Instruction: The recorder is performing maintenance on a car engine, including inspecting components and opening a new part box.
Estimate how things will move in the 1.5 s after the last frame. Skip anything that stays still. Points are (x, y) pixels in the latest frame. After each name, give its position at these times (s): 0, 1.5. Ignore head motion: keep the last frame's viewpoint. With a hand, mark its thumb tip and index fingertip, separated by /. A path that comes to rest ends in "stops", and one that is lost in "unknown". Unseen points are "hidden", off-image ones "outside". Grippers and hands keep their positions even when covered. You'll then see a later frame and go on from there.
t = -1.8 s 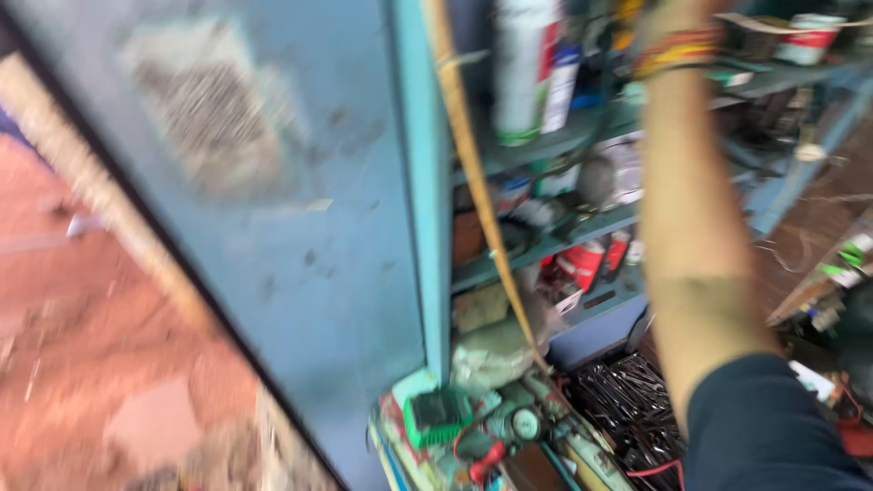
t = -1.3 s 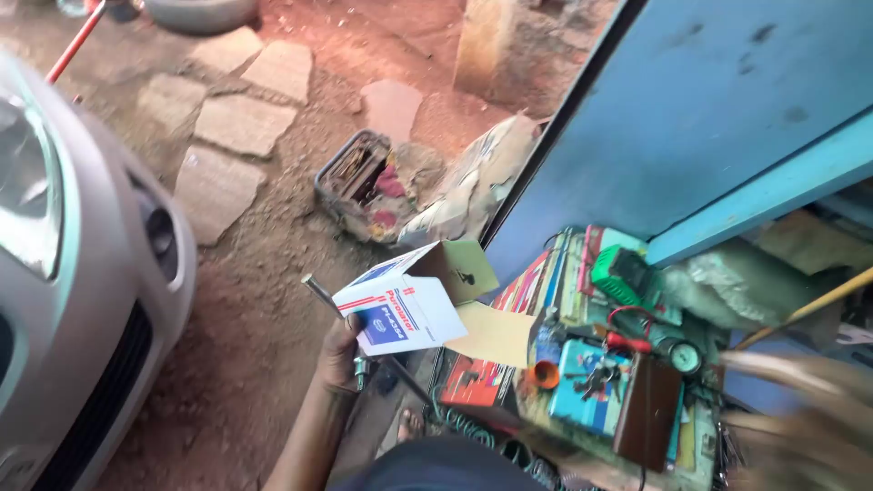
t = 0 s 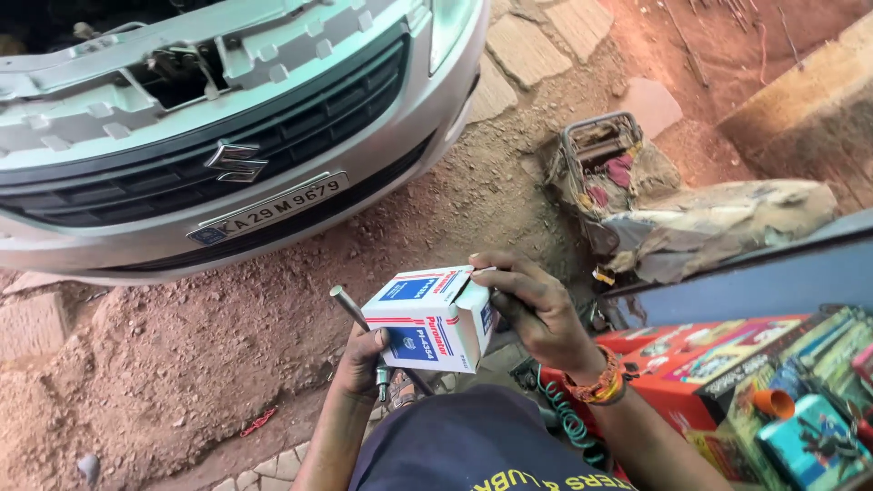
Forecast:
white and blue Purolator filter box: (427, 321) (584, 280)
metal T-handle socket wrench: (378, 349) (334, 375)
left hand: (386, 335)/(403, 296) (325, 356)/(329, 360)
right hand: (498, 293)/(482, 275) (471, 310)/(463, 306)

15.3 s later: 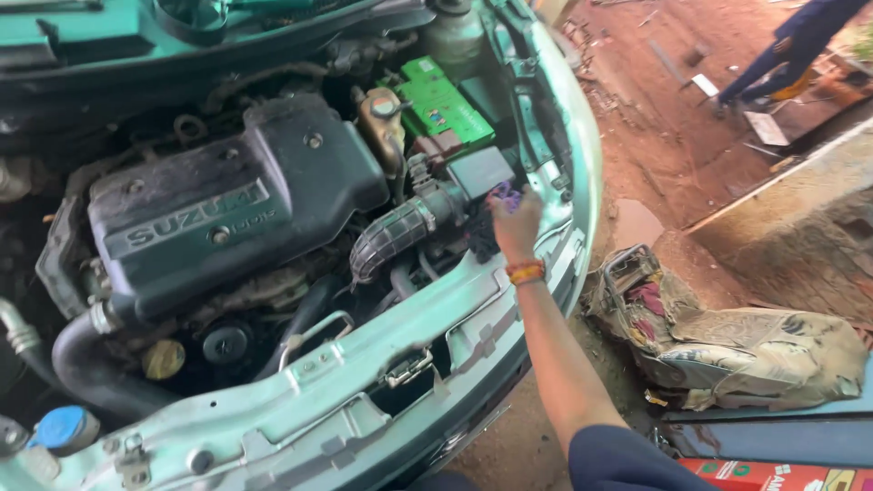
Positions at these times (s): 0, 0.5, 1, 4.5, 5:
purple and dark cloth rag: (494, 214) (483, 186) (474, 241) hidden hidden
right hand: (491, 197)/(513, 190) (457, 212)/(467, 204) outside (243, 359)/(246, 341) (212, 323)/(228, 312)

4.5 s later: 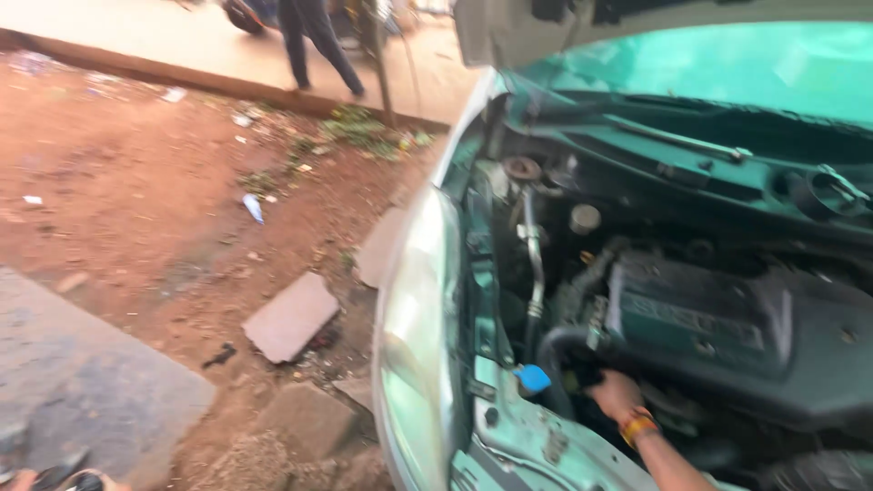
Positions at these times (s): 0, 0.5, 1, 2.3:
right hand: (585, 390)/(591, 380) (586, 349)/(597, 353) (576, 377)/(586, 361) (567, 363)/(565, 357)

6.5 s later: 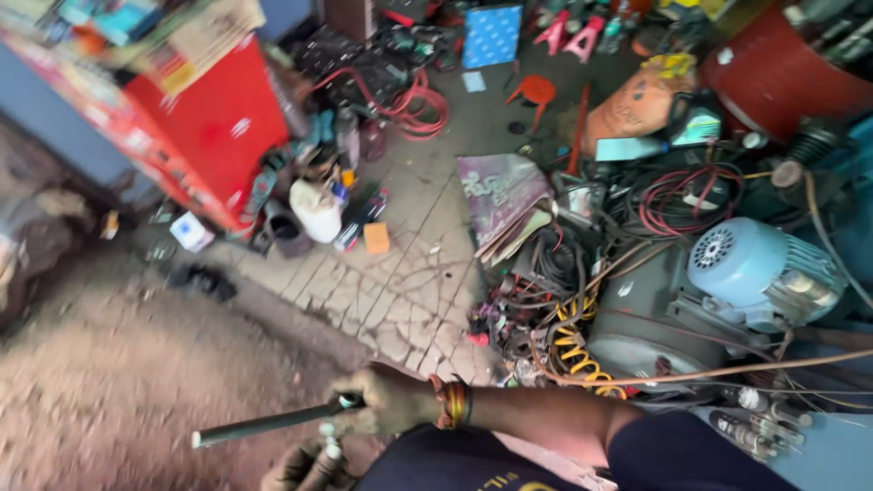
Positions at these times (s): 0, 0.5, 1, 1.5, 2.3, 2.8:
metal T-handle socket wrench: (325, 412) (397, 264) (433, 119) (430, 25) (430, 5) outside
right hand: (330, 433)/(338, 418) (395, 267)/(401, 270) (429, 131)/(429, 140) (433, 42)/(429, 41) (478, 12)/(472, 14) (527, 50)/(535, 56)

